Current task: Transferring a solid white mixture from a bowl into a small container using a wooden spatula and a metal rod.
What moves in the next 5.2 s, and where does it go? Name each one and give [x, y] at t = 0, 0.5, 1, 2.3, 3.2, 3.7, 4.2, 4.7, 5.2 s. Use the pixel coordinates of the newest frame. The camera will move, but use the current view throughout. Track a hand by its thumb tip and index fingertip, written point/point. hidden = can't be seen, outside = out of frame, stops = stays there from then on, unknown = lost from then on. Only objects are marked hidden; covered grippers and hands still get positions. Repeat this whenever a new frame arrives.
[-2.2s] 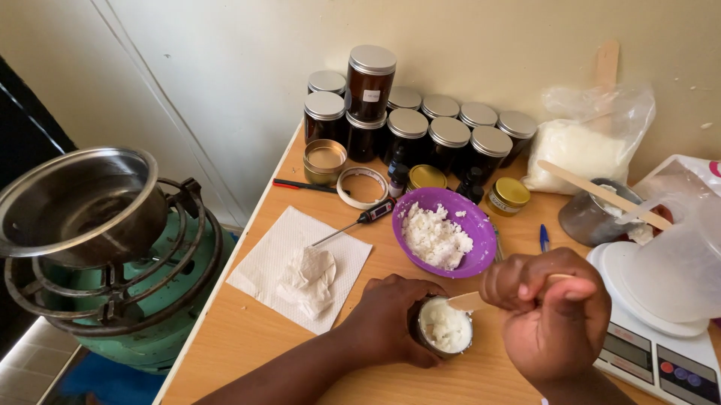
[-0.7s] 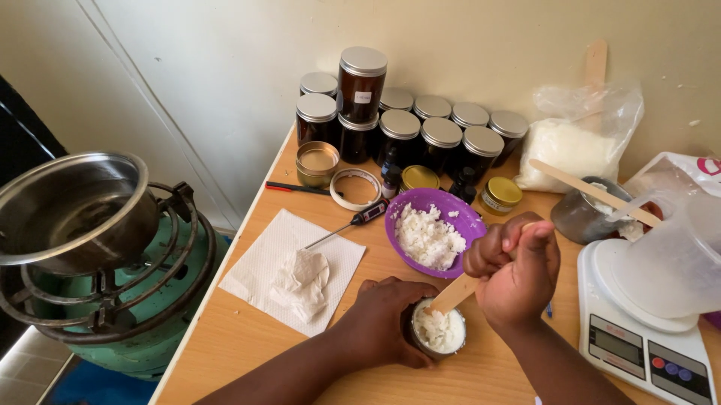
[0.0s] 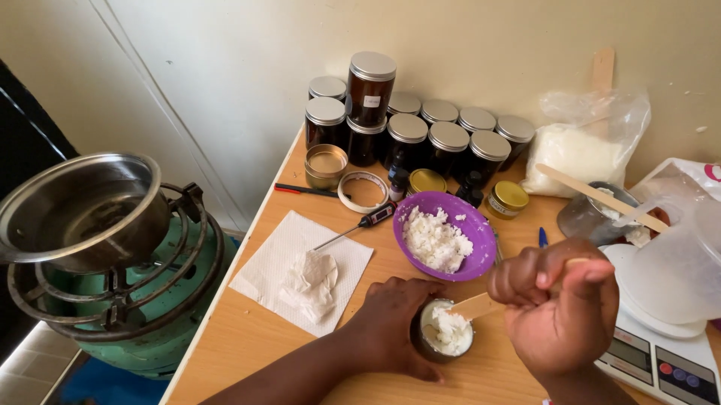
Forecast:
wooden spatula: [487, 303] [464, 311] [469, 294] [477, 302] [470, 300] [476, 288] [485, 294] [466, 307] [472, 297]
left hand: [438, 385]/[445, 292] [435, 374]/[447, 307] [435, 374]/[446, 302] [437, 372]/[451, 298] [437, 370]/[448, 300] [436, 369]/[451, 301] [436, 373]/[444, 297] [435, 369]/[446, 302] [436, 369]/[445, 303]
right hand: [599, 265]/[540, 289] [537, 337]/[497, 338] [550, 266]/[509, 286] [573, 290]/[524, 306] [543, 290]/[505, 302] [565, 234]/[524, 256] [589, 234]/[541, 261] [549, 313]/[504, 320] [554, 265]/[513, 282]

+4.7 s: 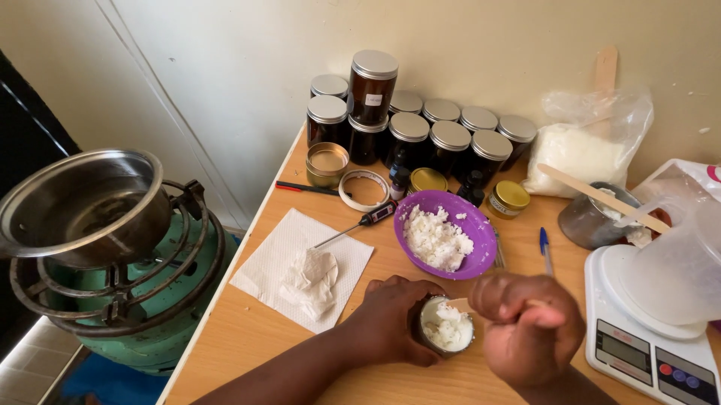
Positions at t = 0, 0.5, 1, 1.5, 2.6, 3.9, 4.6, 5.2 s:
wooden spatula: [465, 305] [471, 294] [476, 288] [488, 297] [477, 287] [475, 300] [488, 282] [485, 297]
right hand: [549, 311]/[503, 318] [554, 263]/[513, 281] [556, 214]/[520, 238] [599, 249]/[541, 276] [558, 237]/[517, 256] [551, 286]/[508, 299] [598, 222]/[547, 241] [578, 284]/[527, 295]

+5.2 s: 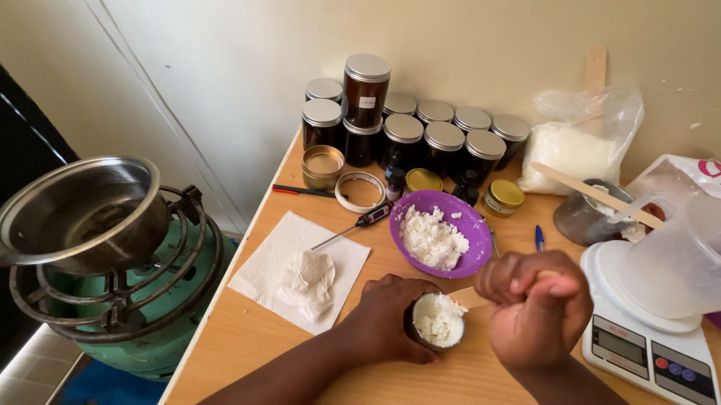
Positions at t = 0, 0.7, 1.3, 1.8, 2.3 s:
wooden spatula: [475, 295] [471, 286] [483, 289] [457, 303] [469, 287]
right hand: [563, 281]/[516, 292] [555, 229]/[515, 247] [593, 243]/[536, 266] [512, 311]/[482, 316] [539, 230]/[505, 252]

